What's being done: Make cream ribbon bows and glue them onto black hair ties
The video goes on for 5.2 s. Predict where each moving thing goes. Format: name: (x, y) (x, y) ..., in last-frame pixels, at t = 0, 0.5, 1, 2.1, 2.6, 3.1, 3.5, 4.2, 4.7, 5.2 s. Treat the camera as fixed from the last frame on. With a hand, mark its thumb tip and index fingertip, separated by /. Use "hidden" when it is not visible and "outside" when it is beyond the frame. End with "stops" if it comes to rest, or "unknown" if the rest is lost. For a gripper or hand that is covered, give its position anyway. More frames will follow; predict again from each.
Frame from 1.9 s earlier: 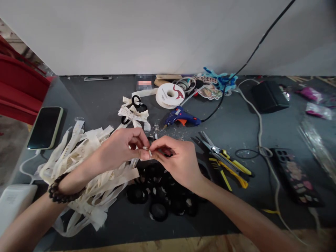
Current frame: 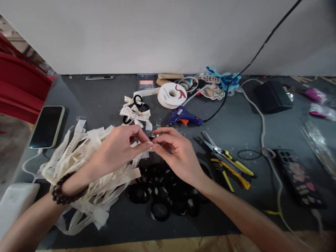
cream ribbon bow: (151, 145) (149, 147) (150, 145) (153, 138) (151, 139) (151, 144) (151, 142) (157, 143) (153, 139) (151, 139)
left hand: (152, 143)/(146, 146) (147, 143)/(145, 148) (154, 144)/(145, 145) (150, 144)/(152, 142) (150, 143)/(149, 145) (146, 142)/(145, 146) (153, 135)/(152, 138) (160, 143)/(158, 141) (156, 136)/(154, 139) (149, 132)/(148, 137)
right hand: (152, 145)/(151, 146) (149, 145)/(152, 151) (151, 143)/(153, 145) (158, 139)/(155, 141) (156, 142)/(152, 141) (159, 140)/(159, 142) (158, 141)/(157, 143) (162, 136)/(164, 139) (155, 140)/(156, 140) (154, 140)/(154, 142)

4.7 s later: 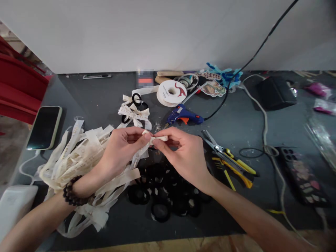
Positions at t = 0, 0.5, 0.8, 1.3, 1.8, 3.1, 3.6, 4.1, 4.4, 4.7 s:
cream ribbon bow: (152, 139) (149, 139) (149, 139) (154, 141) (152, 138) (153, 141) (151, 141) (151, 139) (147, 134) (148, 135)
left hand: (155, 136)/(153, 139) (148, 131)/(147, 137) (147, 129)/(143, 140) (158, 144)/(156, 142) (155, 135)/(153, 135) (157, 139)/(153, 143) (155, 140)/(152, 143) (154, 137)/(150, 140) (153, 135)/(148, 134) (153, 134)/(148, 137)
right hand: (154, 140)/(155, 140) (153, 140)/(153, 142) (152, 142)/(154, 142) (156, 140)/(157, 141) (154, 140)/(155, 130) (151, 87)/(147, 80) (161, 86)/(151, 76) (168, 112)/(158, 113) (149, 139)/(151, 138) (150, 138)/(150, 140)

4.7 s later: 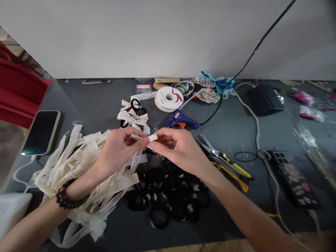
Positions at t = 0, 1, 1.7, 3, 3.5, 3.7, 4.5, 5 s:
cream ribbon bow: (147, 140) (146, 140) (146, 138) (150, 144) (154, 145) (150, 144) (149, 140) (154, 146)
left hand: (152, 139)/(148, 142) (150, 147)/(146, 140) (151, 142)/(148, 139) (139, 141)/(144, 144) (146, 152)/(151, 157) (145, 134)/(145, 137) (155, 141)/(148, 140) (159, 150)/(153, 147)
right hand: (149, 144)/(149, 145) (150, 142)/(150, 139) (146, 146)/(150, 138) (153, 138)/(154, 143) (153, 136)/(158, 147) (156, 134)/(157, 142) (154, 136)/(155, 142) (154, 137)/(153, 141)

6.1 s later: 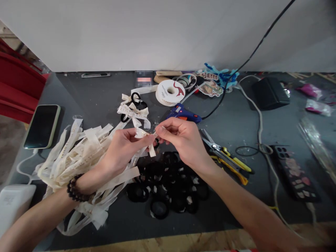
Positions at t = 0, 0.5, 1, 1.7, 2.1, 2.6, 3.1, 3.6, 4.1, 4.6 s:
cream ribbon bow: (150, 137) (145, 131) (147, 136) (150, 135) (152, 136) (154, 140) (146, 134) (179, 197) (167, 240) (138, 133)
bunch of black hair ties with cream bows: (133, 109) (133, 109) (133, 109) (133, 109) (133, 109) (133, 109) (133, 109) (131, 110) (101, 97) (99, 87)
left hand: (158, 136)/(151, 144) (155, 135)/(149, 133) (158, 138)/(154, 147) (153, 130)/(150, 133) (152, 133)/(148, 139) (158, 141)/(152, 134) (154, 134)/(148, 134) (185, 196)/(183, 198) outside (145, 134)/(141, 137)
right hand: (155, 129)/(157, 133) (148, 141)/(149, 131) (155, 144)/(152, 136) (155, 133)/(153, 135) (152, 138)/(152, 136) (153, 141)/(153, 131) (149, 145)/(149, 131) (138, 118)/(129, 99) (114, 99)/(107, 99) unknown

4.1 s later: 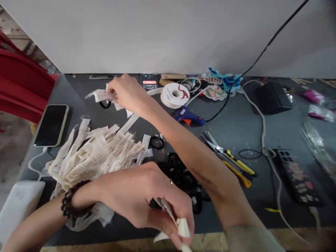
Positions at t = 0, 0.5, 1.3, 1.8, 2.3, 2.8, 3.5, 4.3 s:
cream ribbon bow: (180, 232) (148, 132) (150, 135) (152, 131) (152, 133) (154, 142) (154, 136) (161, 150)
bunch of black hair ties with cream bows: (109, 97) (107, 88) stops
left hand: (191, 250)/outside (155, 134)/(150, 136) (160, 133)/(156, 136) (159, 130)/(154, 131) (159, 134)/(154, 130) (160, 143)/(154, 145) (162, 137)/(159, 138) (165, 149)/(163, 150)

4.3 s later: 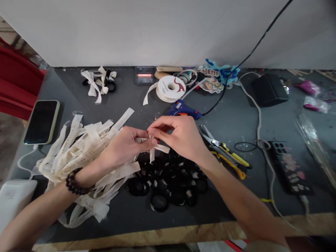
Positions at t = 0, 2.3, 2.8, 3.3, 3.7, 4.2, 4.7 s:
cream ribbon bow: (154, 146) (149, 138) (150, 136) (151, 137) (148, 135) (152, 133) (151, 135)
left hand: (158, 144)/(157, 145) (151, 133)/(149, 134) (154, 131)/(150, 133) (153, 132)/(151, 135) (149, 129)/(148, 133) (151, 132)/(149, 134) (152, 134)/(147, 137)

